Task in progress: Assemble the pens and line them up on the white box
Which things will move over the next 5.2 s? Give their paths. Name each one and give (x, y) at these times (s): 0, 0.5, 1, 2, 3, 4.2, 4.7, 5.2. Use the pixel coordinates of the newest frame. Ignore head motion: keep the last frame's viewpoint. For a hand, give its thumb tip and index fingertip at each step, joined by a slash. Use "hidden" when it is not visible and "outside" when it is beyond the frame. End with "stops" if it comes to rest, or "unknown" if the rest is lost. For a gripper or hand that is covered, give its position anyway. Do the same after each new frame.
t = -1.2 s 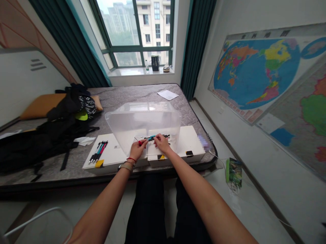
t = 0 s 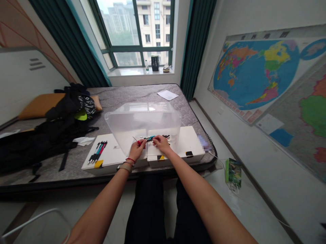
left hand: (146, 141)/(147, 145) (146, 141)/(147, 146) (147, 142)/(148, 146) (142, 139)/(145, 143) (141, 140)/(144, 145) (141, 140)/(145, 143) (141, 140)/(144, 145) (142, 140)/(143, 139)
right hand: (153, 139)/(153, 140) (153, 138)/(153, 141) (153, 138)/(153, 143) (156, 135)/(155, 143) (161, 134)/(159, 133) (149, 141)/(148, 141) (149, 134)/(149, 135) (148, 137)/(149, 136)

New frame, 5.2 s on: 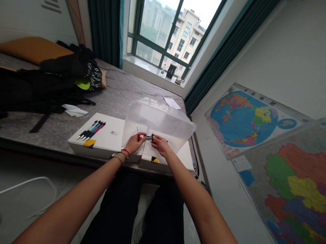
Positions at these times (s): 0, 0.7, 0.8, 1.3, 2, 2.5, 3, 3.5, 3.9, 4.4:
black pen tip section: (152, 138) (157, 127) (156, 129) (151, 135) stops
left hand: (147, 137)/(146, 136) (146, 137)/(144, 142) (145, 137)/(144, 142) stops
right hand: (153, 137)/(152, 136) (156, 127)/(156, 128) (154, 135)/(154, 136) (150, 139)/(150, 139) (149, 139)/(149, 138) (150, 139)/(150, 138) (150, 139)/(150, 139) (153, 131)/(152, 133) stops

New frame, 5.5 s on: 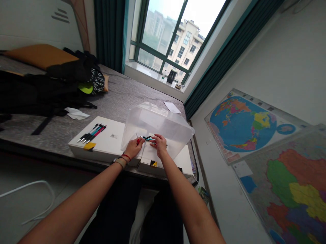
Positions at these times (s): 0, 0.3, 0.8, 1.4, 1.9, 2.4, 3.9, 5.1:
thin pen refill: (137, 136) (137, 136) (138, 137) (144, 136) hidden hidden (144, 135) (143, 134)
black pen tip section: (152, 139) (152, 140) (149, 140) (155, 132) (156, 134) (154, 135) (146, 139) (145, 138)
right hand: (155, 137)/(155, 135) (153, 142)/(155, 135) (150, 138)/(150, 137) (154, 134)/(153, 133) (155, 136)/(154, 133) (155, 137)/(152, 136) (147, 141)/(149, 142) (147, 137)/(147, 138)

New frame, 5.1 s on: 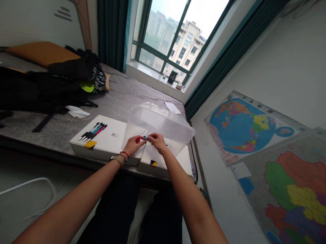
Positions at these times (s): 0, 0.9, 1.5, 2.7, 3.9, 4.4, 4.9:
red pen: (139, 140) (140, 139) (142, 142) (158, 145) (155, 144) (151, 146) (151, 145)
left hand: (145, 141)/(144, 140) (145, 142)/(144, 142) (146, 142)/(145, 141) (140, 146)/(137, 148) (143, 146)/(140, 147) (146, 148)/(146, 145) (148, 146)/(148, 143)
right hand: (148, 137)/(148, 138) (145, 139)/(142, 140) (147, 145)/(146, 143) (155, 144)/(154, 142) (157, 142)/(154, 145) (155, 144)/(153, 145) (154, 142)/(153, 146)

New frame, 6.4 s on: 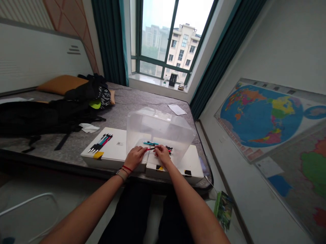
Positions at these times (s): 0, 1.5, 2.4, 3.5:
red pen: (150, 149) (150, 149) (153, 163) hidden
left hand: (145, 153)/(149, 149) (146, 153)/(148, 148) (143, 135)/(155, 136) (150, 149)/(152, 149)
right hand: (155, 148)/(155, 147) (158, 144)/(157, 150) (145, 149)/(147, 154) (162, 136)/(162, 141)

